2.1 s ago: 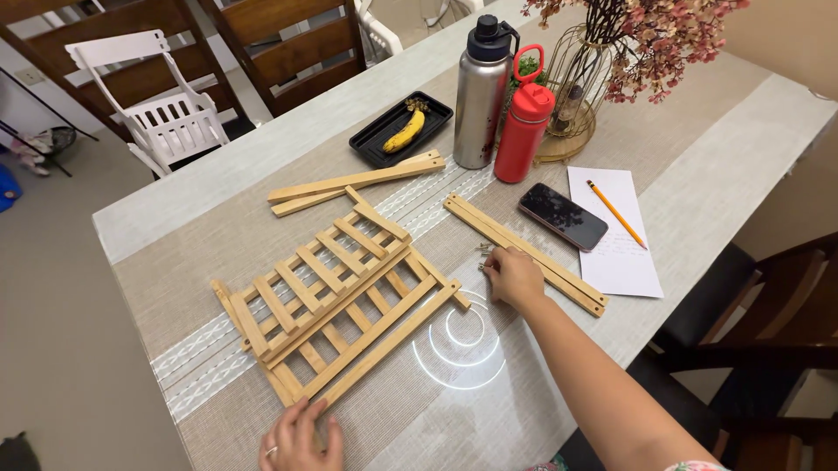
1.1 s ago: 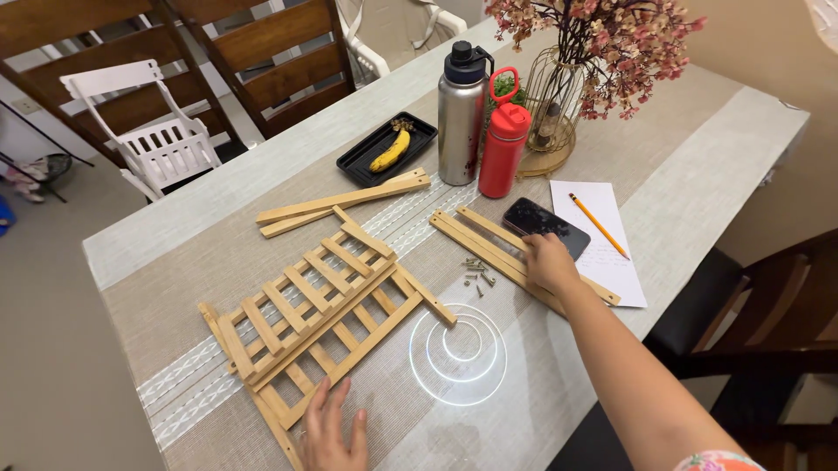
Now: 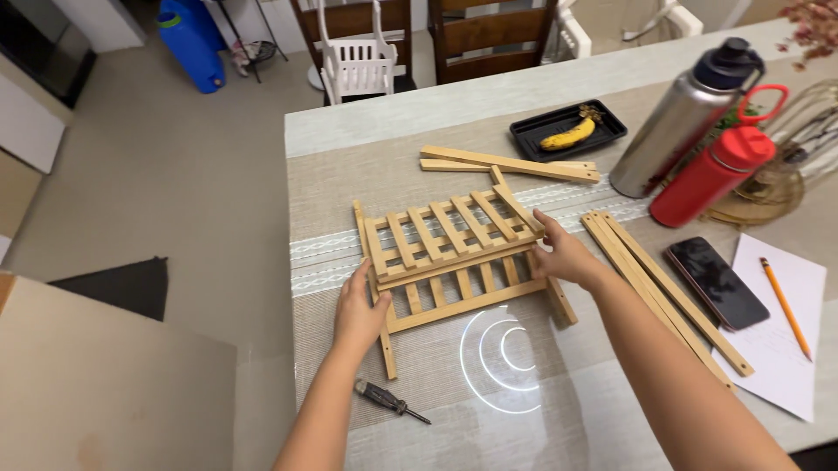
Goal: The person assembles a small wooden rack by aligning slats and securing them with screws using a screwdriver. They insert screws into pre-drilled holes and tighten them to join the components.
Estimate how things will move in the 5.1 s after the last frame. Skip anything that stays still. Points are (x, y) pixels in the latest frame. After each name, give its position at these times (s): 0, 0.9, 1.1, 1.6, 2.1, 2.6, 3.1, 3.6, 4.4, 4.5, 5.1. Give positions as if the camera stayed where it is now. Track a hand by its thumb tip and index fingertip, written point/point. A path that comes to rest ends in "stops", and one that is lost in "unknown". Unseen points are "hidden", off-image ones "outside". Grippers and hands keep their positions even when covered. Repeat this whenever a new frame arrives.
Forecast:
slatted wooden rack: (456, 266) (436, 242) (439, 239) (442, 239) (449, 260) (465, 286) (475, 301) (467, 299) (463, 303) stops
black-handled screwdriver: (390, 402) (390, 402) (390, 402) (390, 402) (390, 402) (390, 402) (381, 392) (376, 392) (566, 261) (580, 271) (566, 265)
left hand: (392, 294)/(364, 261) (374, 264)/(348, 240) (378, 270)/(348, 249) (433, 308)/(415, 264) (432, 360)/(446, 352) (463, 427)/(462, 420) (383, 387)/(368, 359) (389, 397)/(375, 372) (469, 320)/(470, 289) (474, 316)/(480, 284) (473, 318)/(487, 283)
right hand: (532, 254)/(536, 211) (524, 168)/(526, 161) (519, 174)/(521, 165) (525, 194)/(528, 180) (529, 203)/(532, 191) (522, 156)/(527, 162) (500, 165)/(518, 158) (424, 295)/(415, 289) (590, 249)/(590, 245) (602, 260)/(594, 257) (577, 258)/(586, 262)

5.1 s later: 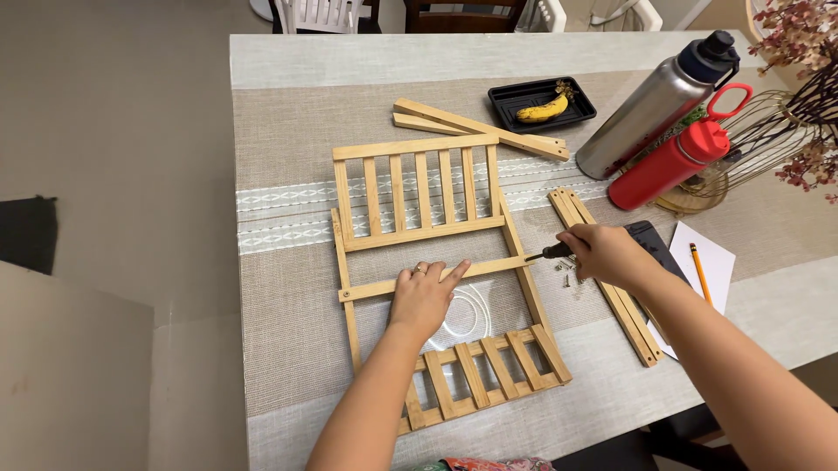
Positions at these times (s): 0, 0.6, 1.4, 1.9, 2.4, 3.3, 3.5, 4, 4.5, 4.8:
slatted wooden rack: (435, 277) (439, 277) (411, 295) (403, 299) stops
black-handled screwdriver: (560, 250) (549, 251) (534, 280) (523, 300) (530, 301) (556, 298) (562, 300) (556, 311) (536, 306) (527, 301)
left hand: (448, 295)/(467, 260) (451, 296)/(468, 261) (407, 309)/(439, 284) (479, 321)/(474, 277) (476, 324)/(473, 278) (476, 327)/(477, 281) (475, 325)/(473, 283) (463, 330)/(466, 285) (465, 328)/(467, 282) (466, 322)/(469, 277)
right hand: (562, 243)/(567, 247) (548, 250)/(573, 251) (523, 257)/(539, 265) (514, 278)/(528, 278) (522, 283)/(529, 279) (526, 276)/(534, 268) (523, 279)/(524, 268) (510, 283)/(506, 264) (526, 271)/(541, 277) (525, 269)/(533, 269)

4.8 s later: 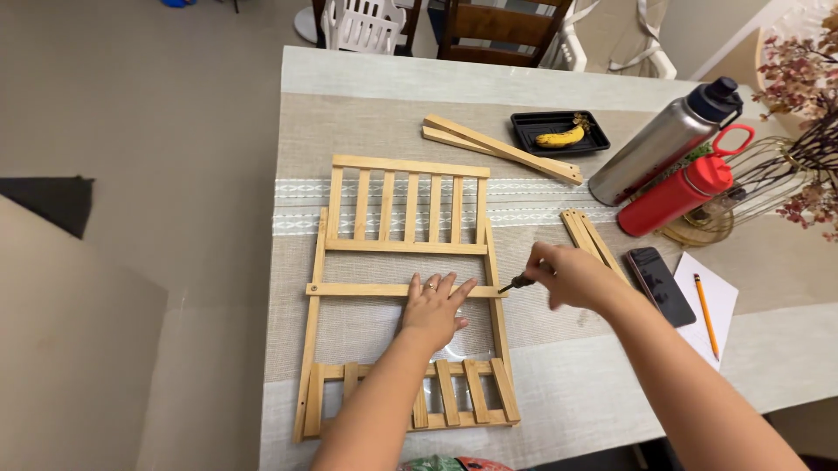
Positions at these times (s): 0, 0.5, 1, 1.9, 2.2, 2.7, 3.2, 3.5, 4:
left hand: (467, 320)/(474, 278) (465, 321)/(474, 278) (463, 321)/(473, 280) (461, 321)/(471, 280) (463, 321)/(470, 280) (525, 288)/(525, 274) (498, 306)/(499, 267) (451, 300)/(477, 284) (450, 299)/(478, 285)
right hand: (526, 269)/(534, 271) (518, 277)/(529, 273) (513, 290)/(513, 291) (518, 256)/(531, 260) (522, 288)/(514, 272) (519, 281)/(524, 257) (528, 280)/(525, 272) (508, 273)/(513, 271) (514, 288)/(520, 280)

